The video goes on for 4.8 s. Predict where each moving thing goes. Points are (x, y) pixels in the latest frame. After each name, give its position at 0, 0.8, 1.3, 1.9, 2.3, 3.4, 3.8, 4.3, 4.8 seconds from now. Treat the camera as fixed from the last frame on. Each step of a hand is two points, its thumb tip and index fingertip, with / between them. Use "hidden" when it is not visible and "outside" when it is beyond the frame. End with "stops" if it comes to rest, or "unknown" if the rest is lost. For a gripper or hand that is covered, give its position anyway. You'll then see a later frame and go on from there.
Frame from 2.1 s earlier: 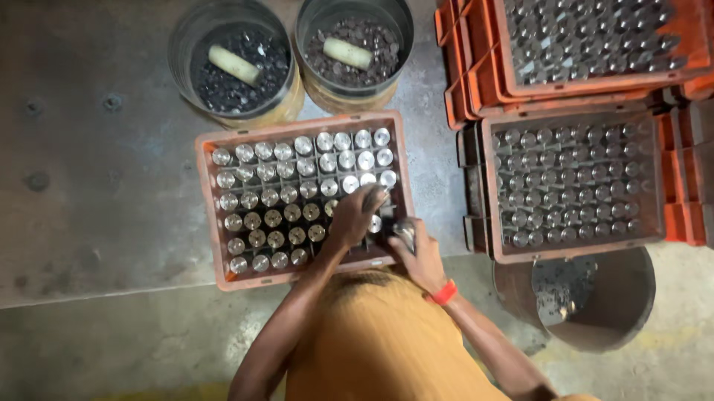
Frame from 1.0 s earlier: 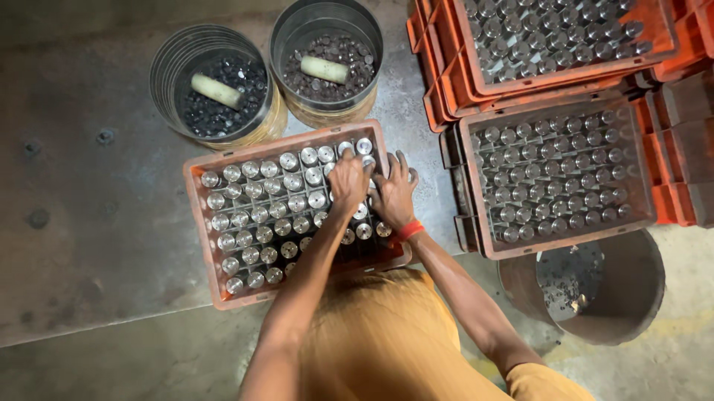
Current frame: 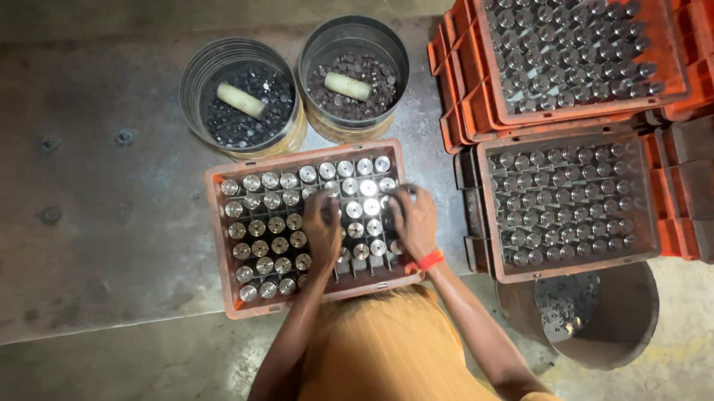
shiny metal cylinder: (402, 200) (374, 197) (339, 212) hidden hidden hidden hidden hidden hidden
handful of small dark metal caps: hidden hidden hidden hidden hidden hidden (199, 33) (196, 43) (134, 206)
left hand: (335, 197)/(337, 188) (205, 334)/(199, 327) (179, 330)/(176, 323) (128, 225)/(105, 222) (85, 208)/(57, 202) (89, 200)/(62, 195) (83, 198)/(64, 194) (75, 210)/(64, 205) (48, 239)/(50, 227)
right hand: (393, 201)/(395, 190) (382, 187)/(371, 181) (333, 209)/(331, 191) (166, 188)/(179, 154) (152, 58)/(182, 57) (191, 47)/(202, 33) (163, 28)/(184, 18) (160, 40)/(188, 32) (122, 187)/(123, 189)

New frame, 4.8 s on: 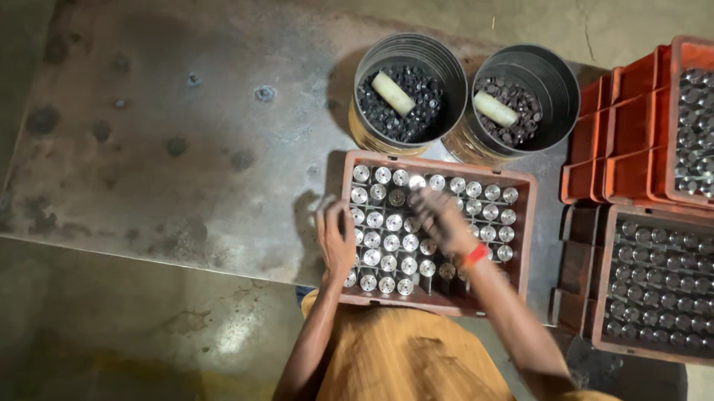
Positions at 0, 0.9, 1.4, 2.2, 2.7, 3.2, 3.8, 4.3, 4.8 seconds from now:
handful of small dark metal caps: (424, 207) (320, 293) (312, 303) (337, 282) (323, 284) (342, 276) (336, 279) (330, 279) (335, 274)
left hand: (349, 212)/(343, 201) (306, 279)/(313, 273) (300, 291)/(303, 287) (333, 271)/(330, 262) (310, 269)/(324, 269) (340, 265)/(344, 257) (333, 263)/(335, 249) (324, 262)/(327, 258) (323, 252)/(334, 248)
right hand: (422, 190)/(415, 190) (359, 283)/(361, 273) (347, 279)/(344, 272) (347, 290)/(344, 280) (348, 254)/(350, 251) (350, 266)/(347, 260) (346, 249)/(340, 246) (356, 203)/(360, 196) (356, 229)/(356, 218)

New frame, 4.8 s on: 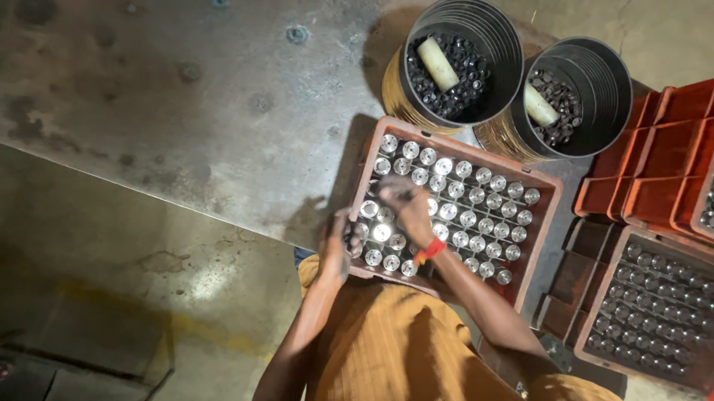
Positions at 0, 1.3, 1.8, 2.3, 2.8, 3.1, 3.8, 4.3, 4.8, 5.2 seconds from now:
handful of small dark metal caps: (350, 237) (345, 264) (349, 258) (365, 256) (351, 251) (359, 251) (356, 251) (358, 245) (342, 233) (334, 222)
left hand: (342, 211)/(354, 210) (346, 243)/(357, 237) (340, 240)/(355, 242) (362, 237)/(365, 236) (361, 237)/(365, 240) (368, 239)/(364, 219) (361, 232)/(365, 224) (359, 230)/(362, 225) (343, 215)/(347, 214) (332, 203)/(336, 201)
right hand: (381, 194)/(382, 183) (372, 264)/(375, 257) (386, 248)/(389, 242) (378, 254)/(376, 243) (386, 221)/(390, 215) (384, 231)/(382, 224) (393, 204)/(395, 197) (410, 173)/(412, 167) (530, 90)/(533, 83) (516, 119)/(517, 98)

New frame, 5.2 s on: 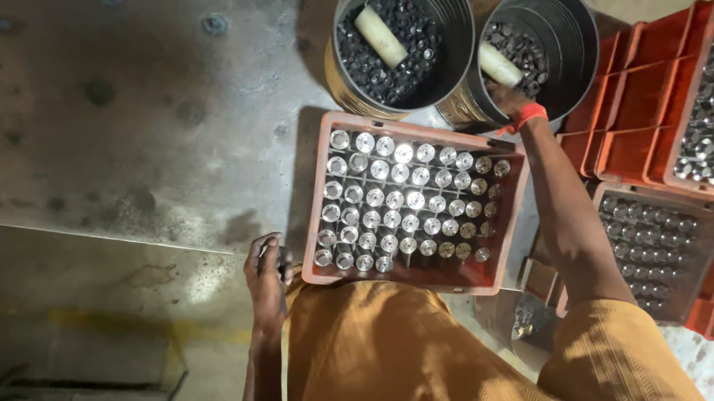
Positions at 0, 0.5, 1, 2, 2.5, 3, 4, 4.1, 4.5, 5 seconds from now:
handful of small dark metal caps: (281, 261) (295, 268) (304, 274) (321, 284) (312, 298) (349, 296) (334, 292) (332, 292) (347, 285) (333, 295)
left hand: (276, 242)/(281, 237) (293, 247)/(297, 242) (348, 233)/(370, 227) (314, 266)/(322, 264) (309, 279)/(320, 274) (358, 286)/(361, 276) (330, 274)/(342, 268) (332, 276)/(344, 268) (355, 277)/(352, 257) (339, 278)/(342, 268)
right hand: (464, 109)/(464, 83) (545, 40)/(532, 56) (342, 272)/(349, 262) (369, 163)/(375, 154) (361, 299)/(362, 293) (362, 294)/(359, 284) (372, 255)/(377, 249) (367, 248)/(375, 241) (363, 287)/(355, 274) (375, 224)/(381, 216)

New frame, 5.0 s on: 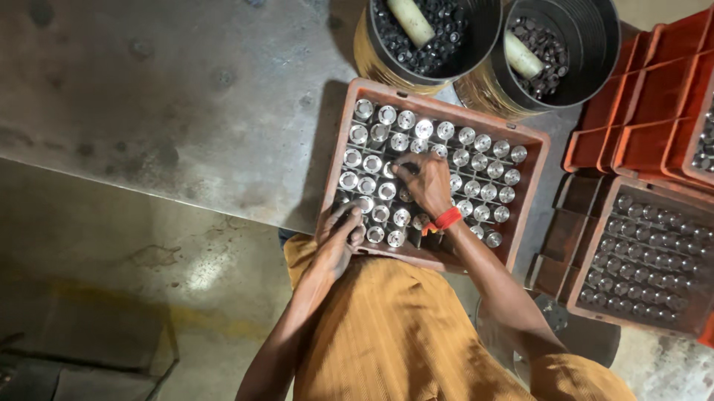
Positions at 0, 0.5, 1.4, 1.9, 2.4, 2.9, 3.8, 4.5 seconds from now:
handful of small dark metal caps: (349, 228) (352, 223) (358, 228) (349, 229) (363, 236) (353, 239) (358, 236) hidden
left hand: (357, 211)/(360, 204) (347, 205)/(360, 204) (360, 206)/(365, 212) (349, 210)/(356, 211) (371, 227)/(374, 219) (358, 225)/(361, 223) (366, 224)/(369, 220) (337, 112)/(310, 113)
right hand: (394, 169)/(400, 163) (402, 171)/(406, 162) (391, 185)/(393, 176) (411, 117)/(417, 113) (387, 229)/(388, 224) (401, 242)/(404, 237) (416, 206)/(418, 203) (409, 129)/(413, 132)

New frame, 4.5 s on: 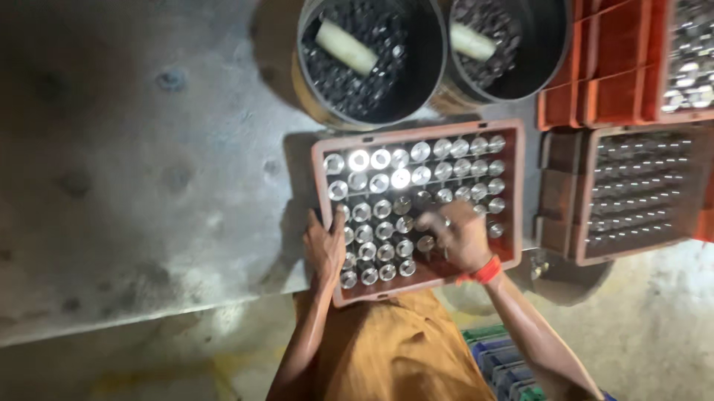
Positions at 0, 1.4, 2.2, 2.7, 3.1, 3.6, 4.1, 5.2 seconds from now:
handful of small dark metal caps: hidden (318, 241) (390, 242) (375, 253) (385, 247) (370, 245) (373, 253) (378, 250)
left hand: (342, 209)/(311, 209) (317, 216)/(311, 214) (376, 222)/(392, 215) (365, 233)/(374, 232) (385, 229)/(383, 221) (369, 224)/(375, 222) (364, 230)/(376, 224) (376, 231)/(380, 223)
right hand: (426, 220)/(430, 220) outside (406, 229)/(406, 212) (390, 208)/(398, 198) (396, 242)/(394, 229) (393, 176)/(394, 169) (405, 204)/(404, 190) (394, 130)/(394, 123)

